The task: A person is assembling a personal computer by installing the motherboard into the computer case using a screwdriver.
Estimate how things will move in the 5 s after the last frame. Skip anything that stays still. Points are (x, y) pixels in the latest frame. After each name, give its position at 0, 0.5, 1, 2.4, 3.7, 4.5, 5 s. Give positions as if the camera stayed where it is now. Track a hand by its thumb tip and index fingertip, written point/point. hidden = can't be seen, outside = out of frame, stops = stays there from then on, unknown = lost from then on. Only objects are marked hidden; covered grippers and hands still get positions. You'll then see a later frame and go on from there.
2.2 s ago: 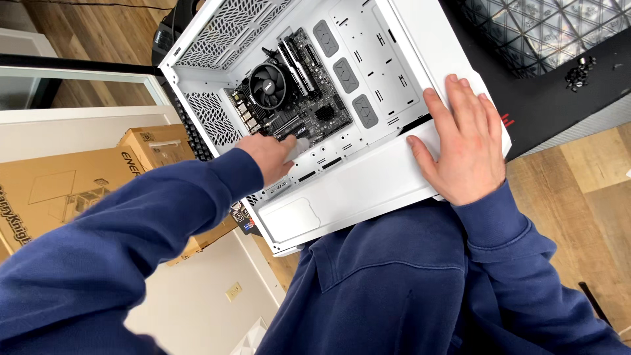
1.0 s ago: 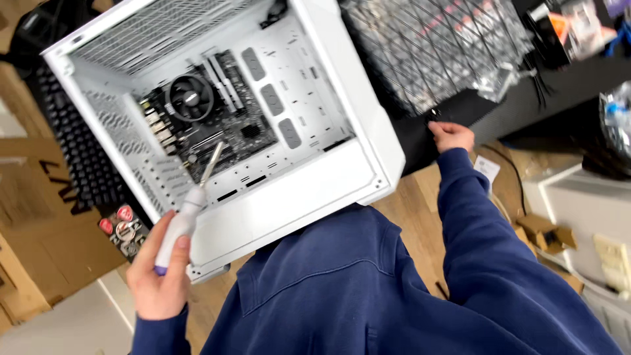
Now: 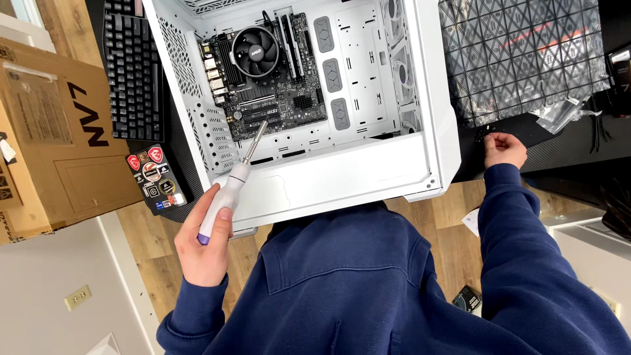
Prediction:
white screwdriver with purple cap: (235, 179) (243, 177) (246, 172) (264, 178) (278, 214) (209, 111) outside
small black screw: hidden hidden hidden hidden (371, 145) (260, 46) hidden
left hand: (225, 210)/(218, 189) (230, 208)/(223, 186) (232, 202)/(226, 181) (245, 211)/(239, 185) (261, 249)/(250, 225) (195, 142)/(190, 115) outside
right hand: (488, 135)/(488, 136) (478, 139)/(479, 139) (489, 143)/(490, 145) (502, 169)/(495, 157) (377, 141)/(370, 130) (317, 85)/(320, 49) (245, 52)/(251, 50)

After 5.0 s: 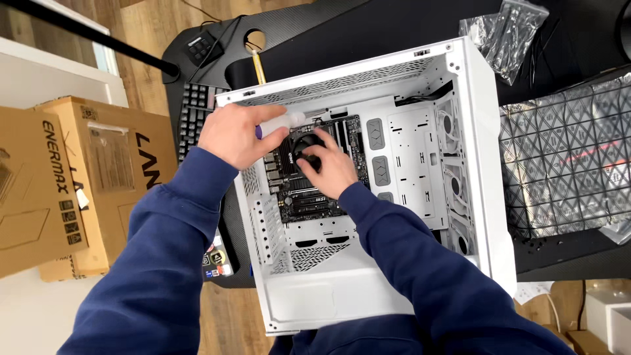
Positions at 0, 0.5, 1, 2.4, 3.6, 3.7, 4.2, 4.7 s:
white screwdriver with purple cap: (286, 122) (317, 117) (326, 116) (320, 115) (320, 116) (325, 123) (314, 118) (317, 127)
left hand: (280, 126)/(284, 110) (318, 124)/(310, 116) (323, 125)/(311, 116) (321, 122)/(315, 109) (322, 124)/(316, 112) (312, 134)/(312, 132) (322, 120)/(310, 113) (297, 139)/(311, 139)

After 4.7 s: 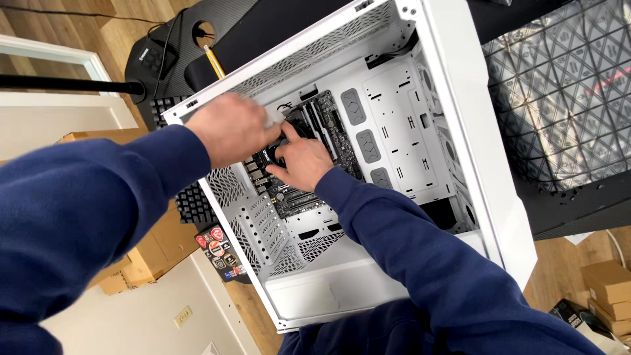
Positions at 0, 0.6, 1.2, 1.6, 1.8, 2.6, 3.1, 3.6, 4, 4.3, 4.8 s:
white screwdriver with purple cap: (273, 117) (277, 114) (271, 105) (275, 116) (272, 109) (278, 111) (274, 105) (275, 111) (271, 138) (268, 162) (261, 213)
left hand: (253, 136)/(271, 131) (264, 128)/(267, 127) (279, 116)/(270, 105) (270, 125)/(273, 121) (275, 116)/(272, 102) (260, 129)/(268, 121) (278, 109)/(275, 101) (264, 126)/(272, 118) (275, 126)/(266, 115) (280, 115)/(276, 114) (240, 253)/(235, 220)
right hand: (270, 166)/(280, 157) (269, 165)/(278, 157) (269, 164)/(279, 156) (269, 164)/(279, 156) (267, 166)/(278, 157) (269, 165)/(282, 159) (269, 167)/(281, 161) (268, 166)/(282, 160) (270, 167)/(282, 162) (276, 169)/(280, 161) (629, 252)/(614, 260)

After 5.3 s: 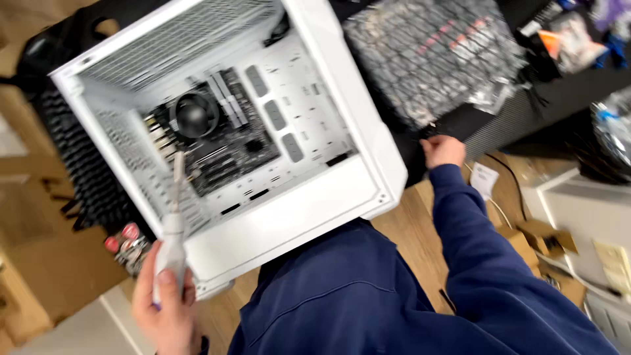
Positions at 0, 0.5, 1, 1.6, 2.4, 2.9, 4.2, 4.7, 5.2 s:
white screwdriver with purple cap: (173, 233) (186, 256) (186, 265) (239, 277) (260, 283) (267, 274) (233, 190) (232, 141) (243, 135)
left hand: (165, 269)/(158, 247) (183, 291)/(176, 270) (183, 302)/(177, 279) (221, 322)/(217, 288) (256, 323)/(242, 308) (263, 310)/(246, 297) (223, 220)/(217, 191) (224, 156)/(236, 137) (234, 148)/(246, 132)
right hand: (422, 141)/(427, 143) (426, 139)/(431, 143) (461, 142)/(451, 143) (328, 195)/(315, 185) (332, 180)/(320, 181) (345, 187)/(334, 185) (375, 134)/(375, 108) (358, 146)/(376, 113) (357, 147)/(377, 112)

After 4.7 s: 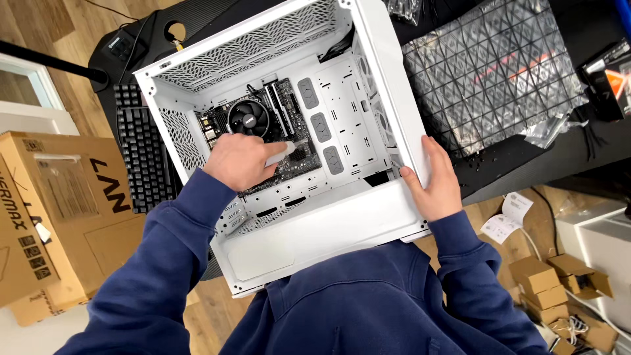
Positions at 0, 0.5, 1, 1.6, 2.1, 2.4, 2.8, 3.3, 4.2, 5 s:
white screwdriver with purple cap: (281, 151) (290, 145) (299, 140) (301, 137) (306, 146) (306, 145) (306, 143) (308, 140) (310, 143) (318, 140)
left hand: (272, 165)/(284, 147) (281, 157)/(293, 142) (301, 147)/(297, 138) (302, 141)/(299, 134) (280, 151)/(291, 152) (292, 153)/(296, 150) (287, 153)/(299, 146) (319, 142)/(302, 150) (291, 141)/(303, 146) (320, 146)/(310, 135)
right hand: (402, 168)/(425, 137) (402, 169)/(425, 136) (401, 168)/(424, 136) (401, 170)/(424, 138) (406, 173)/(428, 142) (405, 174)/(426, 141) (409, 171)/(429, 141) (408, 172)/(428, 141) (408, 173)/(429, 142) (466, 169)/(484, 154)

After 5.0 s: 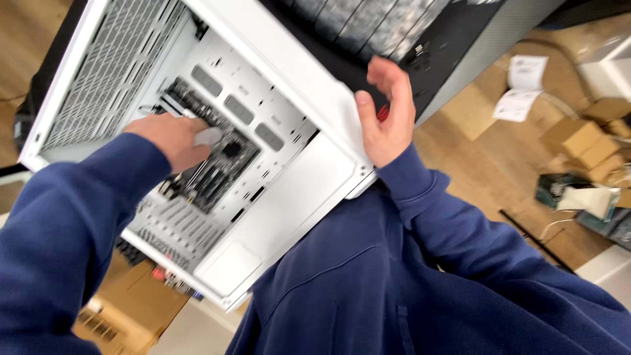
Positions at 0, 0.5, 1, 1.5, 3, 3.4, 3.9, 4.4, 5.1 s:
white screwdriver with purple cap: (207, 137) (205, 208) (222, 256) (207, 267) (215, 270) (224, 265) (218, 269) (214, 263) (112, 118)
small black screw: hidden hidden hidden hidden (236, 164) (240, 171) (231, 175) (199, 180) hidden
left hand: (207, 144)/(201, 134) (210, 244)/(195, 217) (238, 286)/(221, 264) (227, 300)/(202, 279) (233, 303)/(204, 283) (241, 294)/(210, 280) (235, 302)/(207, 283) (204, 303)/(209, 261) (115, 133)/(113, 106)
right hand: (363, 92)/(376, 63) (415, 75)/(422, 64) (455, 36)/(452, 38) (213, 192)/(222, 202) (232, 157)/(233, 169) (230, 159)/(235, 170) (225, 169)/(226, 177) (204, 204)/(189, 178) (281, 124)/(280, 67)

